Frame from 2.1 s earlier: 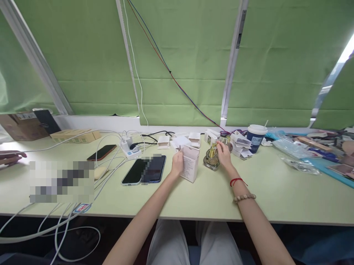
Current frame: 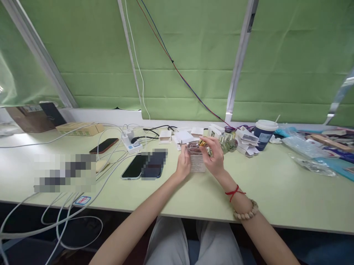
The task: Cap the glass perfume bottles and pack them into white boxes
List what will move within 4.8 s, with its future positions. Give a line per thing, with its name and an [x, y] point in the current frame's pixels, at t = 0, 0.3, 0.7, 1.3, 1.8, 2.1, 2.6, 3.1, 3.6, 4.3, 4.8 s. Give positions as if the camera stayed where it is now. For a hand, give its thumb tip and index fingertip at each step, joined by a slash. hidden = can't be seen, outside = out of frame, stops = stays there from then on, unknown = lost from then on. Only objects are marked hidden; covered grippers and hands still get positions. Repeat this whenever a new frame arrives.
glass perfume bottle with gold top: [205, 148] [201, 149] [198, 153] [196, 153] hidden hidden hidden hidden hidden hidden hidden
left hand: [188, 149]/[192, 147] [188, 149]/[190, 148] [188, 149]/[191, 148] [186, 148]/[190, 148] [188, 147]/[191, 148] [186, 147]/[189, 149] [186, 150]/[191, 148] [189, 147]/[191, 148] [190, 151]/[190, 147] [194, 150]/[193, 148] [195, 151]/[193, 150]
right hand: [203, 146]/[200, 138] [198, 147]/[197, 141] [195, 151]/[195, 149] [199, 148]/[198, 150] [204, 149]/[199, 147] [210, 147]/[203, 146] [208, 145]/[205, 142] [203, 146]/[204, 139] [201, 149]/[198, 145] [201, 147]/[197, 145] [200, 148]/[195, 147]

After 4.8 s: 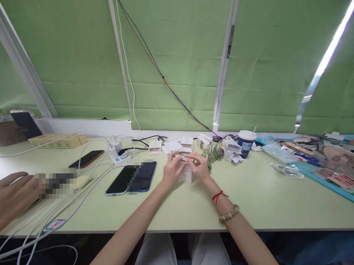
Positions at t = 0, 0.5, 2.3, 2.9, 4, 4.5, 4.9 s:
white perfume box with red picture: [186, 171] [185, 171] [178, 168] [238, 143] [256, 157] stops
right hand: [189, 158]/[184, 158] [188, 158]/[184, 161] [174, 178]/[176, 159] [225, 144]/[247, 141] [226, 148]/[222, 146] [228, 155]/[225, 153] [228, 147]/[227, 141]

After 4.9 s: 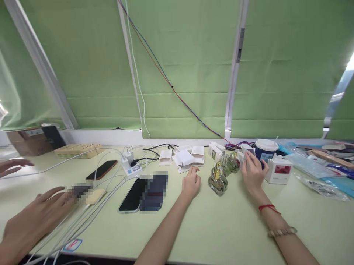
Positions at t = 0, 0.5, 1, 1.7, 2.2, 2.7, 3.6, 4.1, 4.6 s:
white cardboard box liner: [185, 158] [186, 181] [198, 196] [198, 195] [201, 193] [203, 191] [203, 211] [201, 203] [212, 191]
left hand: [196, 176]/[199, 172] [183, 184]/[192, 188] [198, 203]/[199, 205] [192, 198]/[193, 190] [198, 204]/[196, 193] [204, 207]/[207, 210] [205, 211]/[202, 200] [190, 200]/[192, 195] [199, 204]/[203, 199]
right hand: [247, 161]/[245, 154] [195, 206]/[190, 213] [212, 200]/[205, 197] [208, 211]/[205, 197] [215, 203]/[214, 188] [208, 207]/[216, 185] [212, 206]/[209, 200] [205, 232]/[204, 196] [209, 217]/[217, 190]

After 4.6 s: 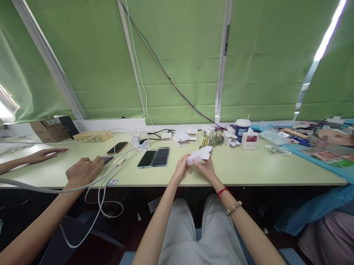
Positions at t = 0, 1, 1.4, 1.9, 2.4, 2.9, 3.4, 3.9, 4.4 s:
white cardboard box liner: [200, 155] [198, 160] [198, 159] [199, 158] [200, 158] [200, 159] [199, 159] [197, 162] [197, 163]
left hand: [189, 155]/[192, 156] [201, 172]/[196, 152] [201, 173]/[195, 150] [198, 167]/[196, 153] [197, 165]/[198, 154] [206, 173]/[199, 152] [205, 172]/[197, 151] [185, 155]/[189, 152] [187, 149]/[186, 149]
right hand: [194, 160]/[201, 149] [202, 153]/[194, 155] [200, 154]/[195, 153] [203, 153]/[197, 152] [204, 152]/[200, 151] [202, 153]/[197, 152] [194, 161]/[194, 153] [194, 162]/[196, 155] [193, 163]/[194, 160]

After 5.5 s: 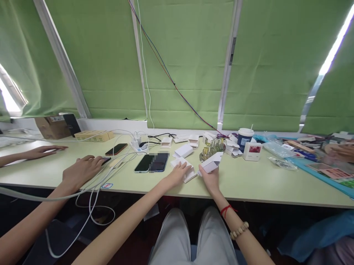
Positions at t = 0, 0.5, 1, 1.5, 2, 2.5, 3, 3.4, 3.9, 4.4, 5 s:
white cardboard box liner: hidden [212, 164] [209, 165] [199, 153] [195, 149] [197, 148] [200, 147] [196, 149] [187, 145] [189, 143] [181, 146]
white perfume box with printed text: [185, 171] [189, 179] [178, 166] [187, 168] [187, 168] [188, 167] [188, 163] [187, 165] [180, 157] [183, 148] [181, 150]
left hand: [181, 176]/[191, 168] [190, 188]/[194, 169] [185, 163]/[176, 153] [190, 166]/[186, 157] [190, 165]/[184, 159] [192, 167]/[188, 159] [192, 167]/[184, 157] [192, 168]/[185, 160] [186, 160]/[181, 153] [184, 157]/[181, 151] [178, 149]/[176, 143]

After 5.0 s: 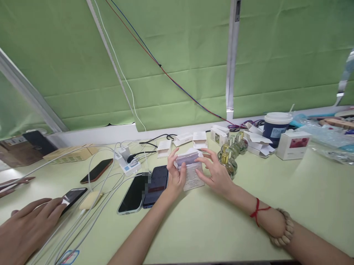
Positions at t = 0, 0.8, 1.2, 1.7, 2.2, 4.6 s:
left hand: [183, 165]/[178, 158] [185, 162]/[183, 167] [186, 163]/[183, 159] [185, 158]/[186, 160] [186, 156]/[196, 160] [175, 159]/[177, 158]
right hand: [198, 170]/[196, 162] [198, 169]/[197, 161] [203, 163]/[199, 154] [202, 166]/[201, 154] [193, 188]/[194, 154] [216, 160]/[205, 154]

